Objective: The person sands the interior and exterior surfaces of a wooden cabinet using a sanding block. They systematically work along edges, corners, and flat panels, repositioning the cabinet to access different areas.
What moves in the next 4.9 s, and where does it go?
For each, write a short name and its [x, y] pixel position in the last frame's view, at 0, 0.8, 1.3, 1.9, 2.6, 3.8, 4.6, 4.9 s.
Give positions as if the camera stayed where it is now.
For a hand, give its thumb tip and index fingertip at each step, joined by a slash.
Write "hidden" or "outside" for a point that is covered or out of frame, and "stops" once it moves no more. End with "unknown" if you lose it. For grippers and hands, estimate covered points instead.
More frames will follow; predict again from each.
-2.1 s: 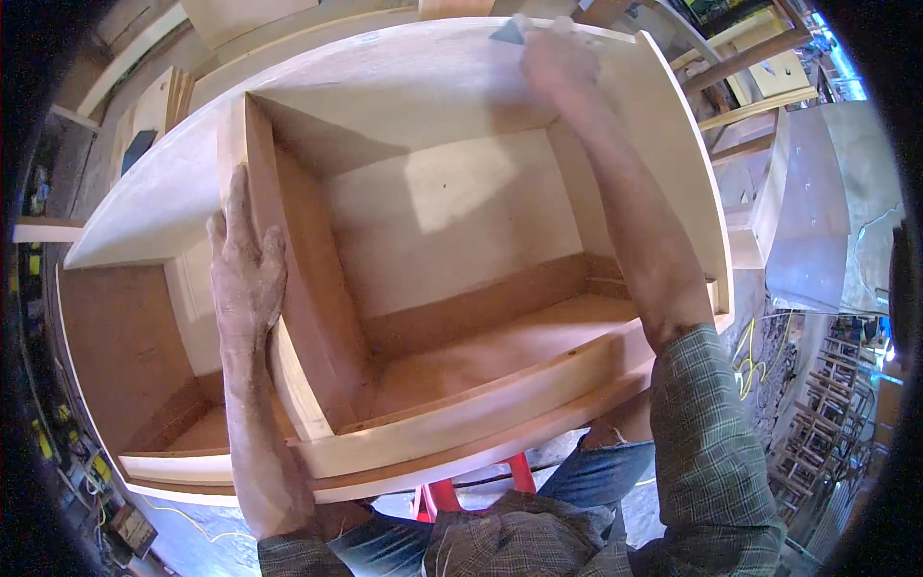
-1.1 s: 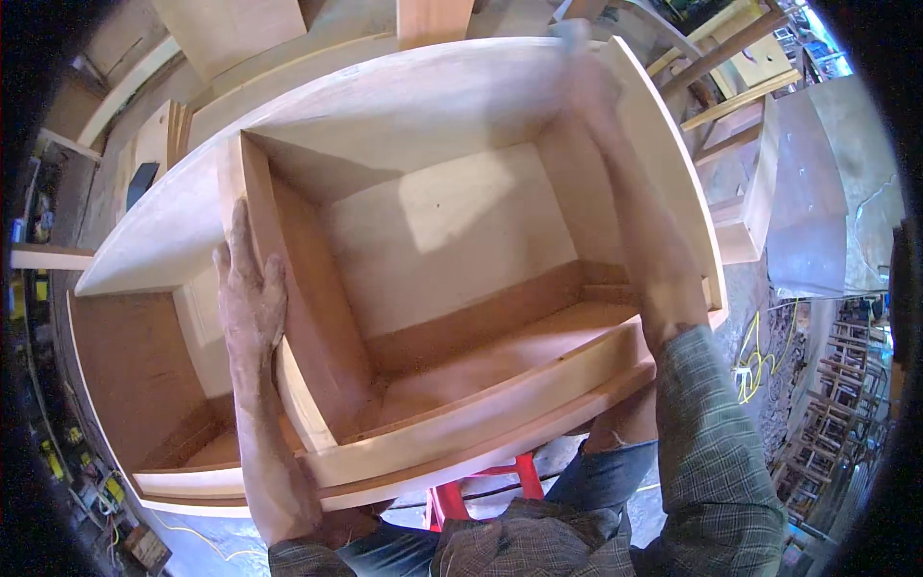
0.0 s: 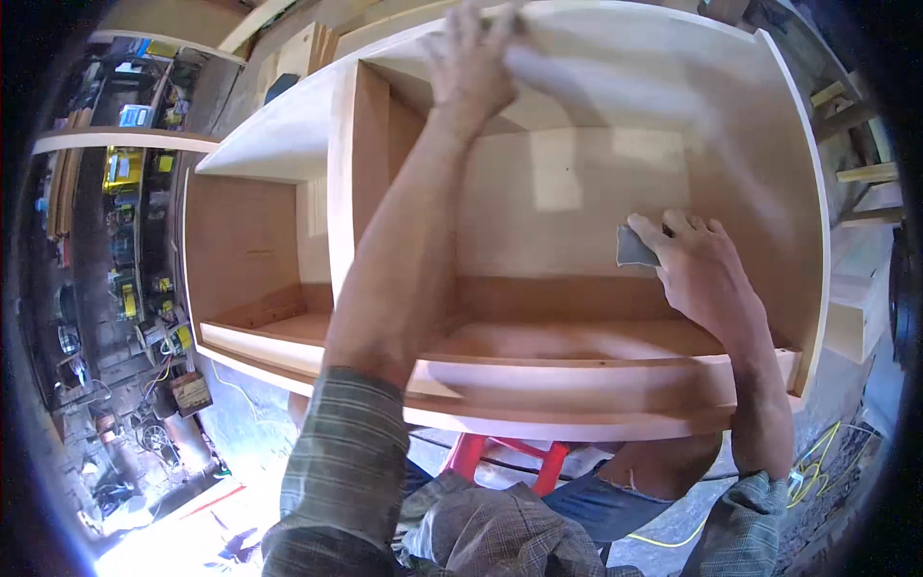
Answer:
grey-blue sandpaper sheet: [637, 245] [637, 234] [720, 360] [758, 453] [833, 424] [661, 253] [646, 253] [637, 250]
left hand: [501, 59]/[501, 9] [372, 49]/[383, 30] [405, 294]/[407, 253] [379, 395]/[385, 382] [276, 318]/[257, 310] [344, 339]/[322, 352] [331, 334]/[278, 351] [429, 320]/[389, 275]
right hand: [671, 262]/[640, 223] [655, 246]/[653, 226] [734, 171]/[714, 154] [783, 448]/[779, 433] [844, 445]/[843, 386] [634, 265]/[655, 286] [621, 284]/[650, 276] [610, 277]/[640, 275]

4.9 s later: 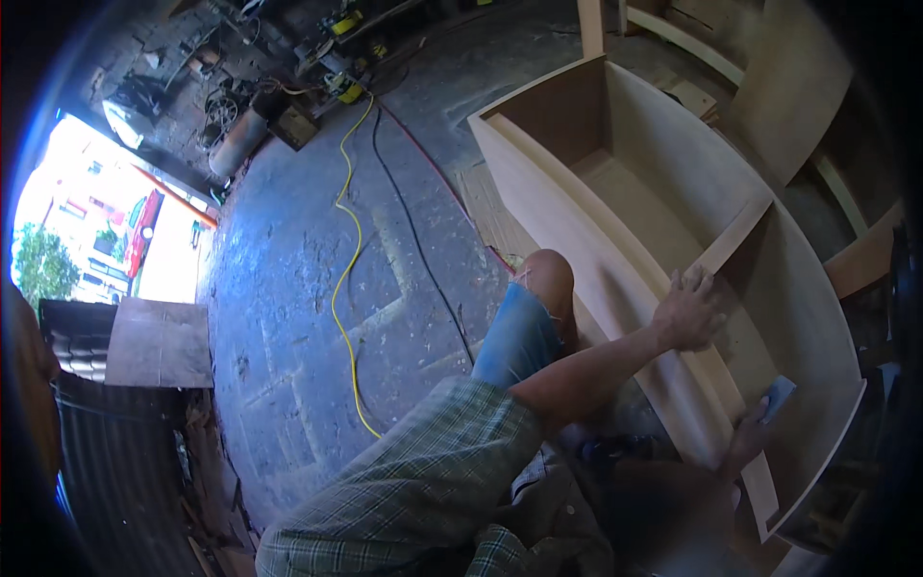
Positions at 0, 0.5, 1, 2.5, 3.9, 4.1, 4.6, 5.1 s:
grey-blue sandpaper sheet: [776, 397] [773, 400] [769, 394] [779, 434] outside outside outside outside
left hand: [712, 326]/[714, 287] [700, 322]/[708, 272] [689, 295]/[695, 265] [693, 358]/[719, 338] [696, 363]/[709, 348] [766, 340]/[771, 321] [639, 267]/[650, 262] [647, 254]/[625, 242]
right hand: [766, 394]/[757, 413] [763, 397]/[752, 418] [756, 394]/[767, 389] [757, 450]/[780, 443] outside/[681, 562] outside/[681, 576] outside outside

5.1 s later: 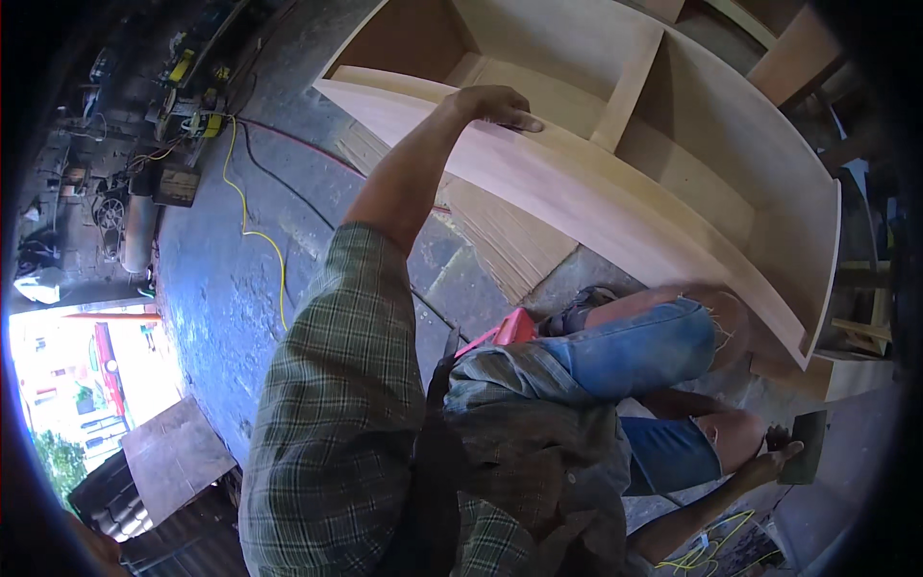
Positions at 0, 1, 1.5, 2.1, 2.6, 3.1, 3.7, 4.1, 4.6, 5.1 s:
grey-blue sandpaper sheet: [803, 447] [809, 346] [807, 334] [777, 270] [761, 230] [709, 225] [689, 236] [688, 240] [676, 240] [678, 250]
left hand: [539, 126]/[513, 126] [594, 140]/[567, 140] [598, 125]/[585, 120] [615, 153]/[604, 123] [483, 62]/[478, 51] [542, 137]/[541, 137] [526, 141]/[522, 144] [531, 152]/[528, 148] [603, 83]/[599, 81] [617, 52]/[597, 69]
right hand: [801, 440]/[781, 428] [808, 345]/[805, 327] [808, 330]/[813, 303] [765, 280]/[755, 286] [749, 230]/[731, 246] [707, 244]/[713, 217] [684, 258]/[706, 223] [687, 263]/[700, 229] [677, 261]/[692, 238] [672, 267]/[694, 239]

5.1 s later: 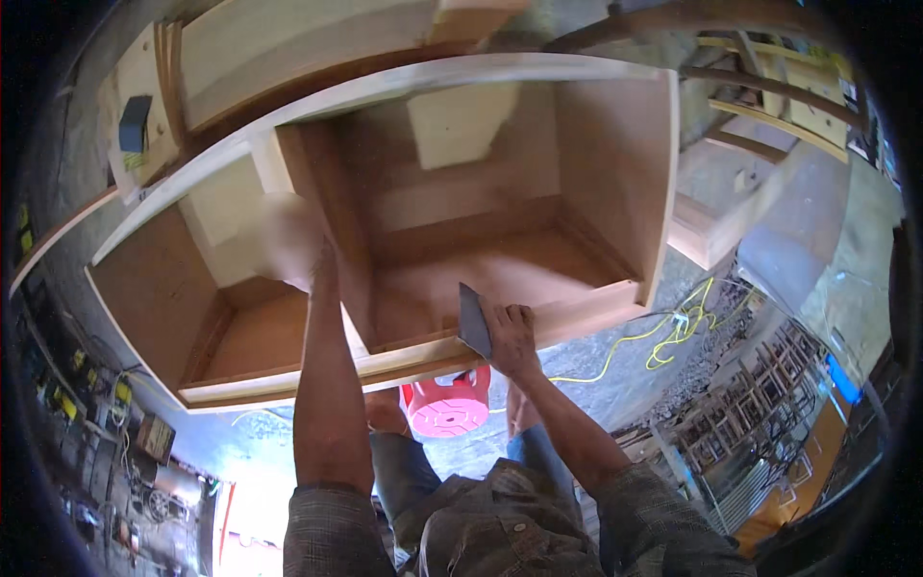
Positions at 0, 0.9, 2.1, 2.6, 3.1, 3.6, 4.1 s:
grey-blue sandpaper sheet: [475, 320] [473, 325] [624, 106] [600, 71] [625, 82] [610, 71] [529, 73]
right hand: [478, 335]/[484, 296] [485, 332]/[482, 297] [612, 120]/[622, 95] [583, 89]/[618, 56] [610, 98]/[646, 73] [575, 85]/[613, 59] [517, 97]/[558, 54]

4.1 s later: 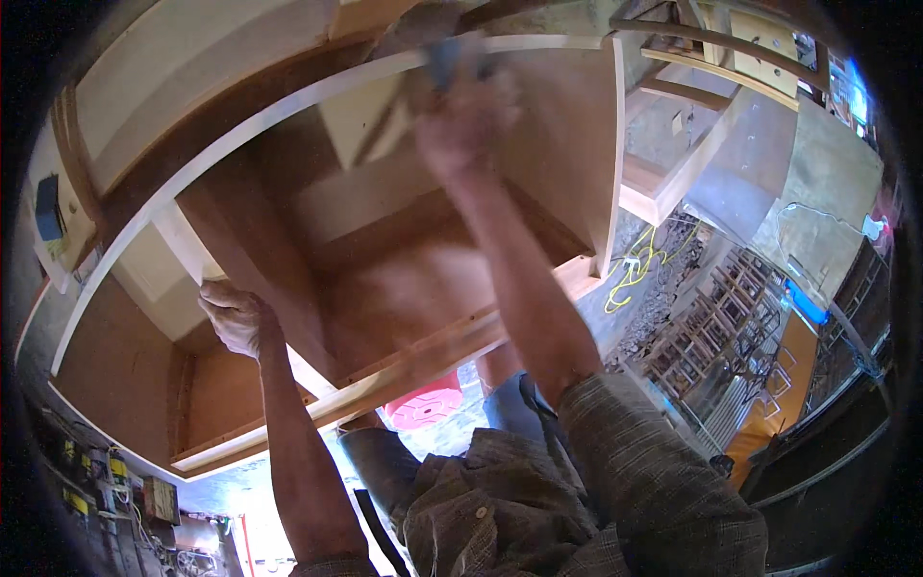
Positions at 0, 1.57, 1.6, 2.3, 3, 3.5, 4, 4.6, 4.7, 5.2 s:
grey-blue sandpaper sheet: [453, 61] [459, 69] [458, 68] [478, 63] [465, 66] [367, 191] [274, 151] [260, 162] [247, 170] [230, 182]
right hand: [441, 90]/[487, 35] [455, 96]/[458, 42] [456, 94]/[459, 41] [468, 88]/[470, 37] [464, 93]/[469, 41] [356, 217]/[358, 174] [276, 176]/[265, 126] [272, 187]/[246, 136] [265, 190]/[239, 141] [242, 183]/[238, 143]

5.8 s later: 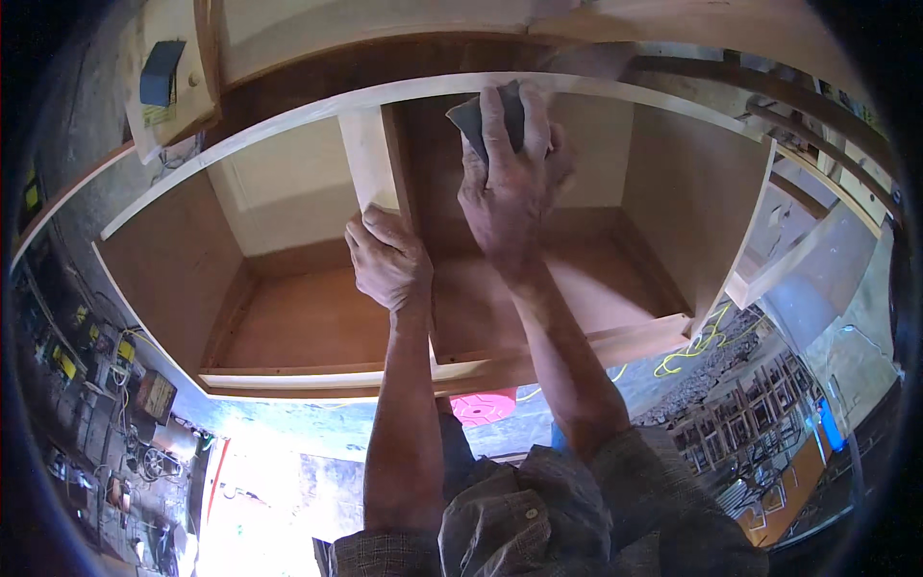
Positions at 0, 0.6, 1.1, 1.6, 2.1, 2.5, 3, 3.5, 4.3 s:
grey-blue sandpaper sheet: [486, 120] [492, 103] [576, 106] [511, 107] [668, 135] [512, 154] [262, 170] [313, 140] [294, 145]
left hand: [375, 210]/[373, 213] [377, 211]/[375, 217] [374, 212]/[375, 216] [367, 209]/[369, 216] [367, 209]/[368, 218] [385, 193]/[381, 213] [410, 210]/[386, 199] [430, 192]/[382, 194] [428, 195]/[377, 192]
right hand: [475, 135]/[493, 91] [501, 109]/[514, 71] [531, 118]/[564, 82] [487, 129]/[523, 80] [624, 145]/[657, 121] [513, 169]/[501, 125] [300, 163]/[265, 149] [340, 138]/[299, 125] [335, 148]/[288, 135]

